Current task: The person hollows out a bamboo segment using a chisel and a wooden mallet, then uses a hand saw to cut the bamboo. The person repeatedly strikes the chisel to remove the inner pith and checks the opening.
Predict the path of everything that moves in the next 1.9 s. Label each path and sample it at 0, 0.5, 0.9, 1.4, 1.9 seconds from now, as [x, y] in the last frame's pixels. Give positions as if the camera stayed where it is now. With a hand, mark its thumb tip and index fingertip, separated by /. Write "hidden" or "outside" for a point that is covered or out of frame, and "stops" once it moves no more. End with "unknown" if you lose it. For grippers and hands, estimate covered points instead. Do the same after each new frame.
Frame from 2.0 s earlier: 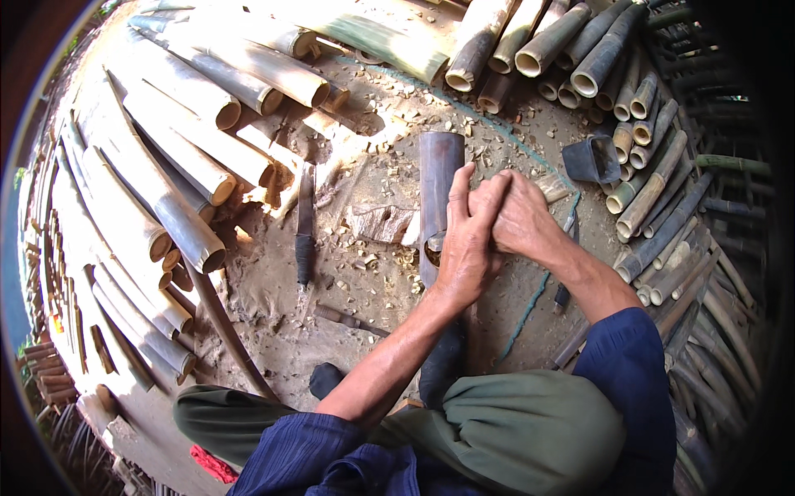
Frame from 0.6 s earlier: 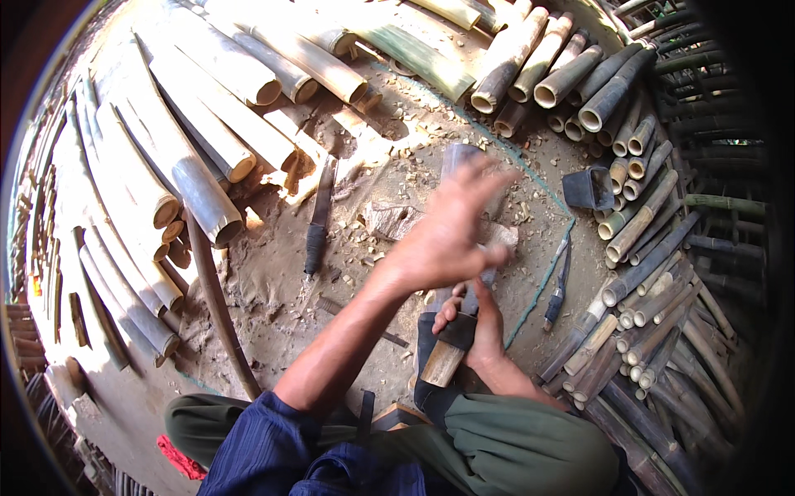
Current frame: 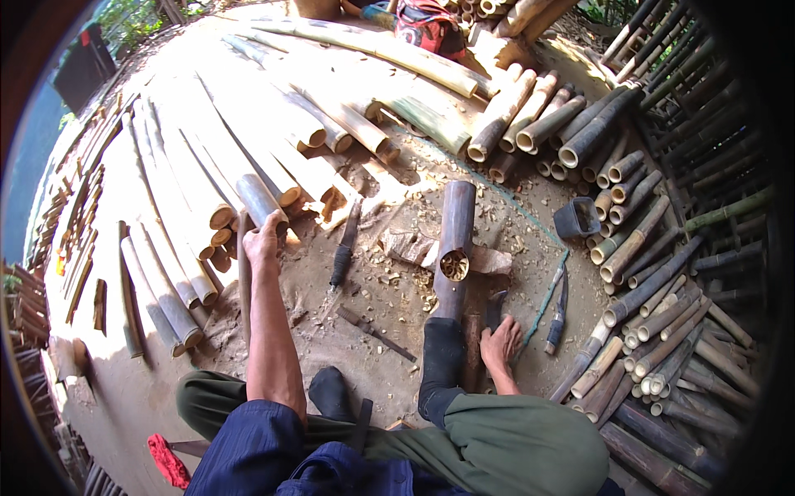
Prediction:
long dark bamboo pole: [238, 174] [266, 194] [279, 198] [277, 218] [335, 81]
left hand: [276, 211]/[275, 225] [331, 254]/[330, 259] [387, 307]/[383, 293] [318, 238]/[322, 241] [408, 165]/[401, 150]
right hand: [490, 329]/[507, 318] [367, 260]/[376, 239] [362, 294]/[375, 254] [389, 376]/[398, 333] [431, 307]/[455, 256]

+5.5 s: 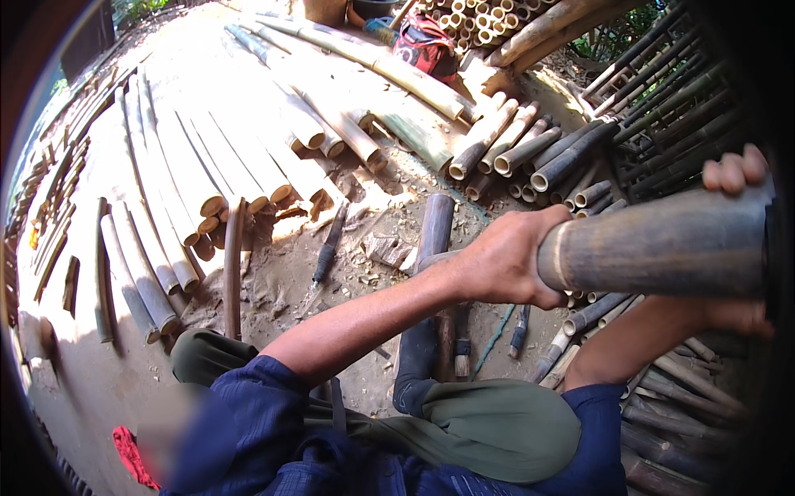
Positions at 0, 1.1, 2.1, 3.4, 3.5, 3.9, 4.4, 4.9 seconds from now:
long dark bamboo pole: [565, 257] [280, 139] [538, 277] [306, 211] [293, 219] [281, 202] [234, 157] [229, 149]
left hand: [555, 299]/[568, 237] [360, 184]/[338, 150] [515, 310]/[522, 264] [359, 236]/[357, 244] [342, 237]/[339, 245] [346, 248]/[326, 248] [265, 179]/[234, 194] [387, 243]/[359, 209]

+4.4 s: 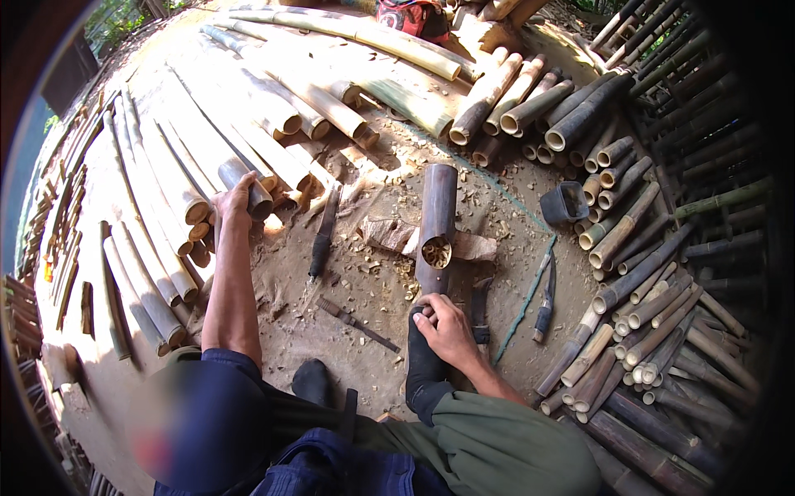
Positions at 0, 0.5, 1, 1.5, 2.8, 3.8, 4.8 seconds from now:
curved knife with black-wrapped wooden handle: [479, 322] [478, 319] [458, 315] [405, 304] [400, 296] [449, 304] [491, 183]
left hand: [255, 171]/[228, 192] [389, 228]/[353, 193] [468, 340]/[454, 306] [377, 321]/[372, 299] [403, 320]/[381, 316] [434, 333]/[435, 322] [468, 233]/[444, 178]
right hand: [419, 315]/[423, 304] [474, 321]/[489, 310] [460, 302]/[460, 290] [427, 283]/[408, 291] [411, 265]/[406, 279] [451, 289]/[436, 292] [455, 226]/[455, 216]

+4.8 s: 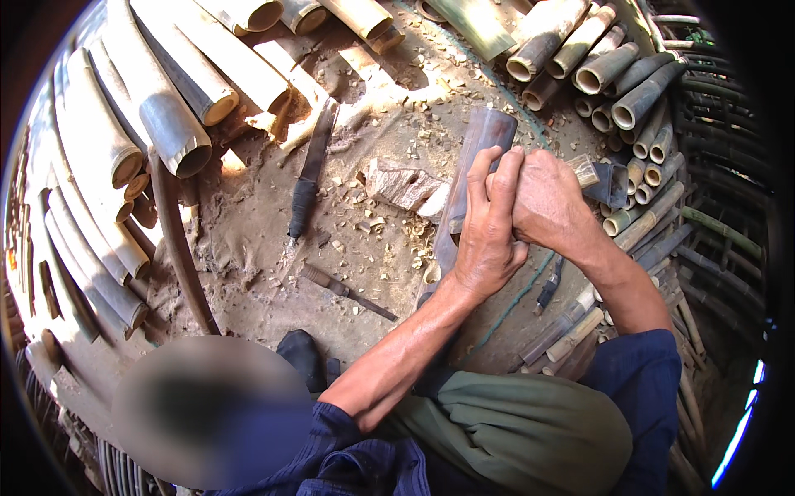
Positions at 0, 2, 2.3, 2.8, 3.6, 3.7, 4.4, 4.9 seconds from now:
curved knife with black-wrapped wooden handle: [574, 174] [456, 313] [405, 280] [471, 224] [473, 225] [471, 224] [522, 289] [492, 309]
left hand: [521, 224]/[520, 150] [460, 350]/[435, 329] [399, 319]/[382, 298] [433, 238]/[431, 237] [520, 254]/[568, 218] [519, 248]/[567, 208] [295, 250]/[272, 258] [313, 230]/[292, 223]
right hand: [504, 204]/[506, 189] [465, 273]/[454, 297] [438, 249]/[419, 264] [468, 221]/[449, 216] [506, 235]/[512, 222] [508, 227]/[512, 218] [509, 293]/[519, 291] [449, 328]/[476, 311]

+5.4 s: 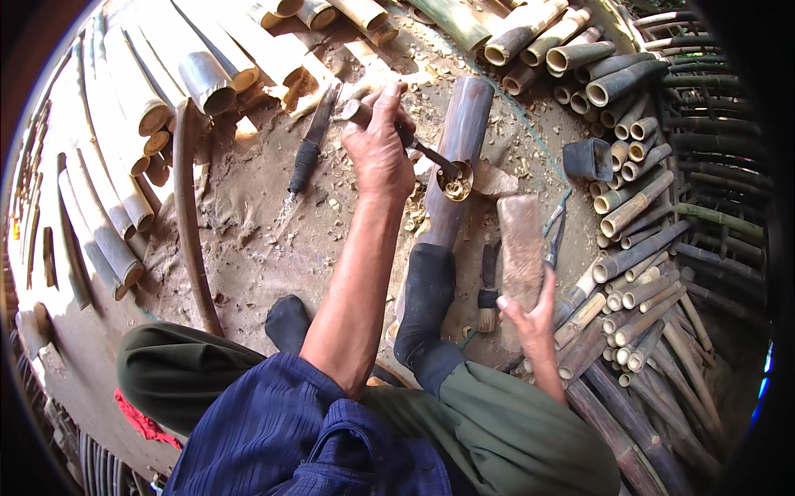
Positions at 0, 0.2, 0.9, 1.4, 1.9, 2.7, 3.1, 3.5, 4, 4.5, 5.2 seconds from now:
metal chisel: [405, 139] [425, 143] hidden hidden [434, 180] [426, 187] hidden hidden hidden hidden [491, 220]
wooden club mallet: [522, 254] [556, 183] [388, 130] [458, 149] [499, 132] [473, 144] [437, 174] [450, 163] [490, 131] [498, 144] [601, 283]
left hand: [392, 87]/[396, 88] [414, 90]/[417, 103] [455, 155]/[432, 120] [495, 155]/[477, 132] [468, 163]/[468, 160] [455, 176]/[458, 182] [428, 153]/[431, 131] [445, 149]/[449, 140] [506, 193]/[507, 162] [503, 155]/[496, 138] [517, 253]/[513, 237]
right hand: [502, 300]/[543, 262] [541, 250]/[587, 168] [477, 179]/[395, 90] [522, 196]/[472, 117] [541, 214]/[538, 104] [526, 214]/[506, 108] [515, 217]/[443, 140] [512, 200]/[449, 116] [546, 235]/[539, 121] [545, 239]/[544, 139] [575, 320]/[611, 276]

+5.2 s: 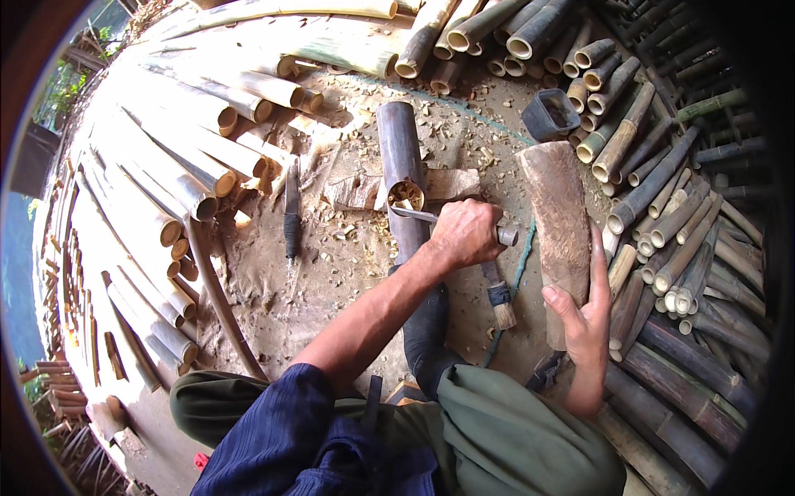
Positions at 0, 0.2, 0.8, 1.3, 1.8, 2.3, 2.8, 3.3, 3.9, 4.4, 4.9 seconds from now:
metal chisel: [445, 222] [447, 214] [463, 212] [450, 165] [418, 177] [258, 234] [260, 264] [260, 264] [260, 264] [260, 264] hidden
wooden club mallet: [559, 236] [590, 228] [500, 219] [587, 180] [452, 163] [524, 212] [523, 186] [523, 185] [514, 187] stops
bamboo segment with carved holes: [405, 198] [405, 198] [405, 198] [405, 198] [405, 198] [405, 198] [405, 198] [411, 220] [361, 231] [371, 246] [362, 241]
pinkish stone block: [452, 184] [452, 184] [452, 184] [452, 184] [452, 184] [452, 184] [452, 184] [452, 184] [439, 220] [422, 258] [445, 276]
left hand: [496, 241]/[488, 227] [498, 223]/[488, 215] [480, 215]/[470, 206] [496, 178]/[469, 174] [454, 190]/[461, 173] [265, 242]/[253, 239] [337, 221]/[324, 223] [431, 255]/[400, 255] [344, 287]/[320, 251] [342, 286]/[333, 251] [278, 273]/[284, 230]
right hand: [551, 288]/[587, 222] [563, 280]/[611, 230] [496, 275]/[536, 204] [551, 222]/[588, 183] [465, 236]/[500, 146] [516, 232]/[545, 207] [521, 226]/[538, 198] [522, 225]/[536, 204] [453, 240]/[464, 213] [412, 278]/[438, 253] [508, 281]/[514, 256]

